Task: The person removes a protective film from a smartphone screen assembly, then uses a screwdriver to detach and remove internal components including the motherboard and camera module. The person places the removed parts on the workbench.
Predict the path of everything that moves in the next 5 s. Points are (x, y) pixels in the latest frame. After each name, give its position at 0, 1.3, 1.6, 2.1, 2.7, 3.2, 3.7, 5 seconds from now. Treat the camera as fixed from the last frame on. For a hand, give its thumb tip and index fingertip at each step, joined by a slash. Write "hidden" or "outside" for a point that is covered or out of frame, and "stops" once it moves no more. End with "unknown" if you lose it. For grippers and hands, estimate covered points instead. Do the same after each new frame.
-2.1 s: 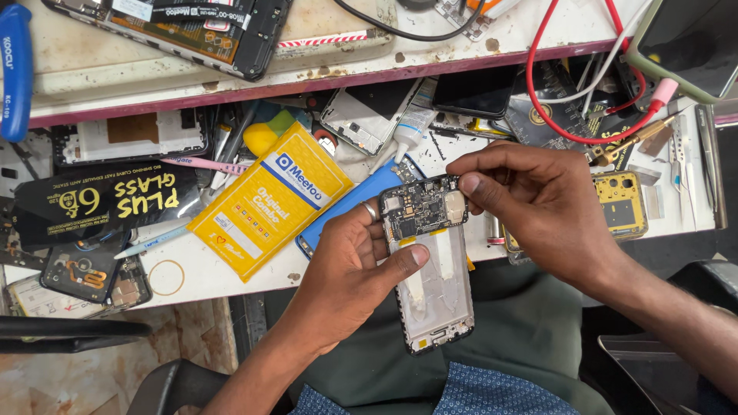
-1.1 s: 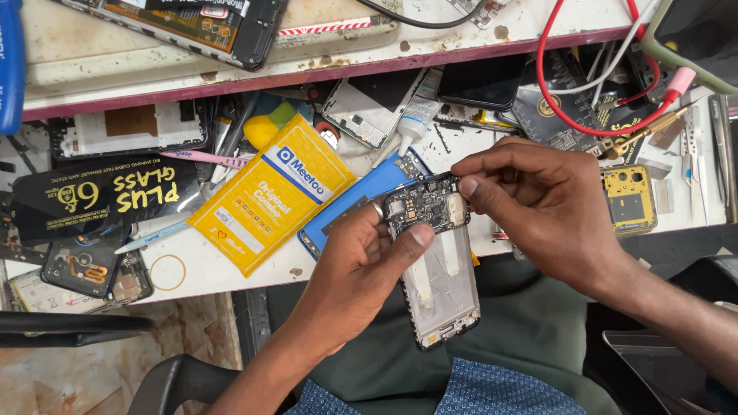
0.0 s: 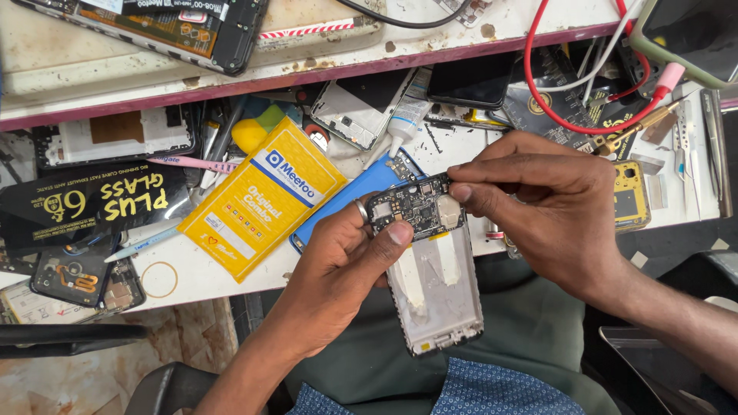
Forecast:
phone midframe with motherboard: (429, 267) (411, 267) (409, 261) (404, 268) (445, 257) (467, 250) (458, 253) (357, 256)
black speaker module: hidden hidden (449, 199) (449, 199) hidden hidden hidden (438, 212)
left hand: (405, 228)/(425, 215) (382, 210)/(400, 198) (373, 203)/(391, 185) (364, 201)/(387, 184) (281, 167)/(412, 168) (222, 160)/(284, 226) (260, 154)/(269, 144) (357, 197)/(361, 185)
right hand: (464, 192)/(456, 170) (473, 197)/(445, 200) (489, 168)/(477, 202) (476, 184)/(478, 204) (468, 188)/(459, 195) (494, 168)/(476, 188) (486, 173)/(472, 197) (462, 208)/(456, 181)

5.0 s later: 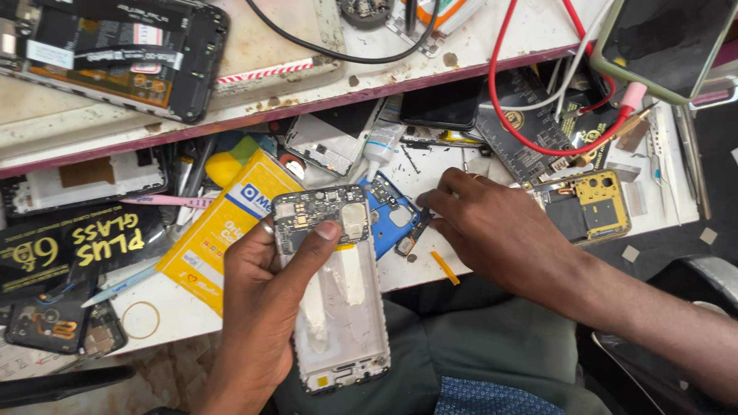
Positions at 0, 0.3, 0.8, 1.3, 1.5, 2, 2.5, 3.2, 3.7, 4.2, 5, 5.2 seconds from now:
phone midframe with motherboard: (332, 288) (333, 289) (346, 309) (338, 302) (338, 301) (332, 295) (324, 287) (305, 283) (260, 274) (325, 298) stops
black speaker module: (413, 235) (414, 237) (415, 237) (415, 236) (421, 239) (422, 237) (374, 330) (419, 212) (436, 222) (430, 234) stops
small charging circuit board: (384, 194) (384, 194) (384, 194) (384, 194) (384, 194) (384, 194) (384, 194) (384, 194) (384, 194) (379, 194) (380, 211) (378, 217)
left hand: (329, 231)/(333, 217) (327, 234)/(329, 215) (352, 243)/(358, 230) (338, 237)/(340, 222) (339, 234)/(341, 224) (332, 233)/(342, 223) (302, 220)/(308, 201) (283, 213)/(294, 199) (227, 203)/(245, 193) (318, 228)/(329, 218) (323, 228)/(334, 224) (324, 229)/(334, 225)
right hand: (437, 230)/(428, 204) (441, 228)/(433, 213) (438, 233)/(423, 205) (448, 231)/(433, 210) (446, 236)/(440, 216) (444, 234)/(438, 213) (419, 345)/(423, 331) (456, 200)/(439, 197) (448, 203)/(449, 193) (409, 219)/(396, 198) (399, 233)/(398, 213) (397, 231)/(401, 220)

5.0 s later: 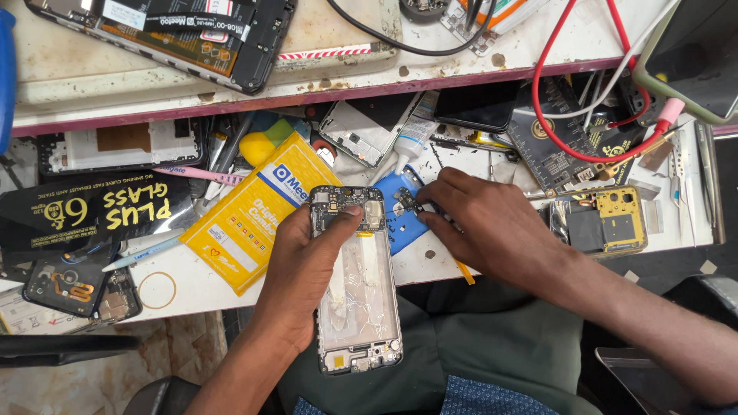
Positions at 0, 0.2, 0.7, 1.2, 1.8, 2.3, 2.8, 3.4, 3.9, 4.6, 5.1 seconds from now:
phone midframe with motherboard: (355, 280) (355, 281) (370, 282) (371, 283) (355, 257) (356, 218) (432, 240) (460, 344) (416, 293) (422, 293) (427, 298)
small charging circuit board: (407, 201) (405, 207) (411, 210) (415, 198) (421, 183) (426, 197) (473, 155) (408, 227) (440, 204) (425, 212) (418, 217)
left hand: (355, 211)/(363, 208) (355, 212)/(363, 209) (374, 214)/(381, 225) (375, 215)/(385, 224) (338, 195)/(346, 183) (316, 186)/(314, 161) (395, 258)/(387, 208) (471, 312)/(469, 312) (407, 238)/(419, 238) (410, 244)/(421, 241) (413, 245)/(424, 239)
right hand: (426, 223)/(426, 204) (425, 222)/(428, 211) (426, 223)/(433, 211) (424, 226)/(419, 200) (434, 192)/(427, 185) (441, 205)/(433, 193) (489, 151)/(475, 139) (435, 237)/(399, 206) (477, 200)/(453, 187) (469, 216)/(457, 193) (457, 225)/(451, 195)

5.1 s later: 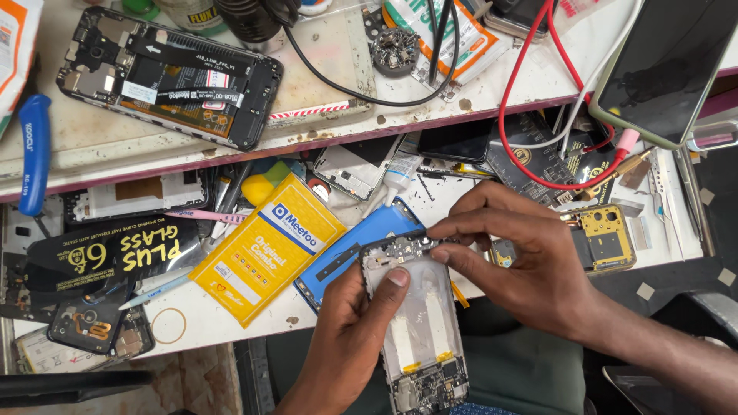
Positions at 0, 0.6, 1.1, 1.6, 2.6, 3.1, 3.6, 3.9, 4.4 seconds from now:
small charging circuit board: (407, 248) (407, 256) (405, 258) (406, 260) (404, 263) (397, 264) (401, 267) stops
left hand: (401, 275)/(414, 269) (411, 282)/(423, 278) (411, 282)/(419, 275) (414, 283)/(422, 282) (409, 279)/(423, 285) (402, 279)/(417, 286) (405, 283)/(419, 293) (404, 284)/(418, 293) (412, 288)/(422, 291)
right hand: (441, 256)/(433, 229) (439, 267)/(429, 241) (438, 268)/(431, 243) (438, 275)/(430, 249) (435, 279)/(427, 250) (433, 286)/(425, 251) (439, 275)/(428, 257) (437, 276)/(427, 259) (429, 277)/(429, 274)

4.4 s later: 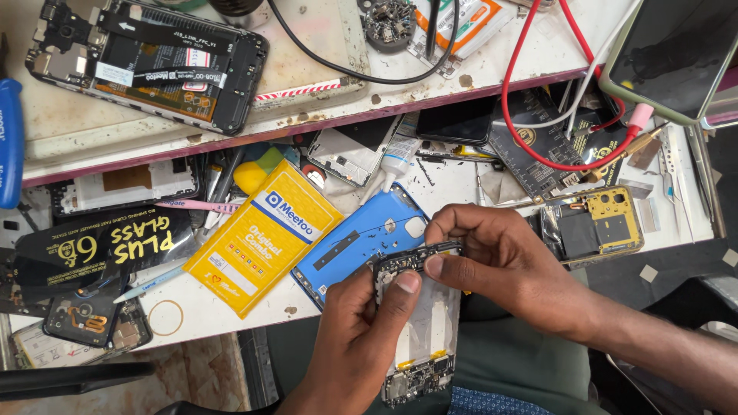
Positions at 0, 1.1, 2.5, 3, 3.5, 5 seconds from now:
phone midframe with motherboard: (420, 323) (415, 302) (377, 284) (334, 253) (374, 286) (358, 292)
small charging circuit board: (402, 262) (401, 226) (359, 200) (298, 172) (347, 198) (333, 206)
silver screwdriver with pink cap: hidden (493, 192) (475, 208) (489, 215) (478, 220) (479, 209)
left hand: (412, 279)/(422, 281) (398, 234)/(417, 247) (354, 211)/(371, 219) (294, 180)/(317, 186) (342, 209)/(364, 220) (328, 217)/(354, 226)
right hand: (429, 266)/(429, 263) (479, 237)/(472, 242) (480, 276)/(462, 248) (501, 226)/(501, 208) (481, 230)/(480, 205) (458, 220)/(465, 212)

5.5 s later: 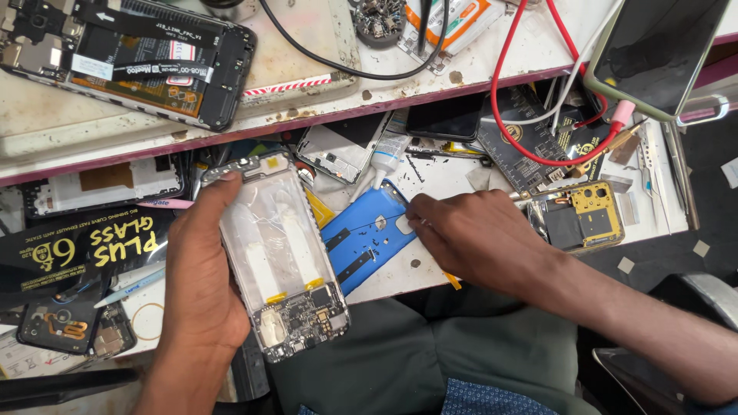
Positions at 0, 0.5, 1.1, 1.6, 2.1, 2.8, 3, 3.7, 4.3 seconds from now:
phone midframe with motherboard: (277, 255) (252, 248) (272, 257) (368, 332) (375, 355) (372, 300) (382, 279) (376, 266) (370, 270)
small charging circuit board: (234, 169) (191, 163) (228, 172) (395, 246) (378, 234) (354, 217) (364, 197) (370, 195) (366, 206)
silver screwdriver with pink cap: (409, 214) (387, 218) (420, 216) (404, 317) (430, 269) (444, 243) (455, 228) (445, 241) (436, 252)
left hand: (230, 179)/(265, 177) (188, 176)/(232, 167) (224, 181)/(263, 176) (386, 246)/(402, 267) (373, 232)/(407, 242) (309, 207)/(358, 208) (319, 209)/(348, 196) (352, 249)/(344, 236) (347, 246)/(336, 251)
right hand: (414, 227)/(419, 217) (402, 230)/(410, 216) (418, 225)/(422, 204) (432, 322)/(431, 299) (416, 310)/(404, 294) (402, 259)/(413, 275) (414, 237)/(413, 253) (402, 246)/(393, 251) (394, 260)/(382, 257)

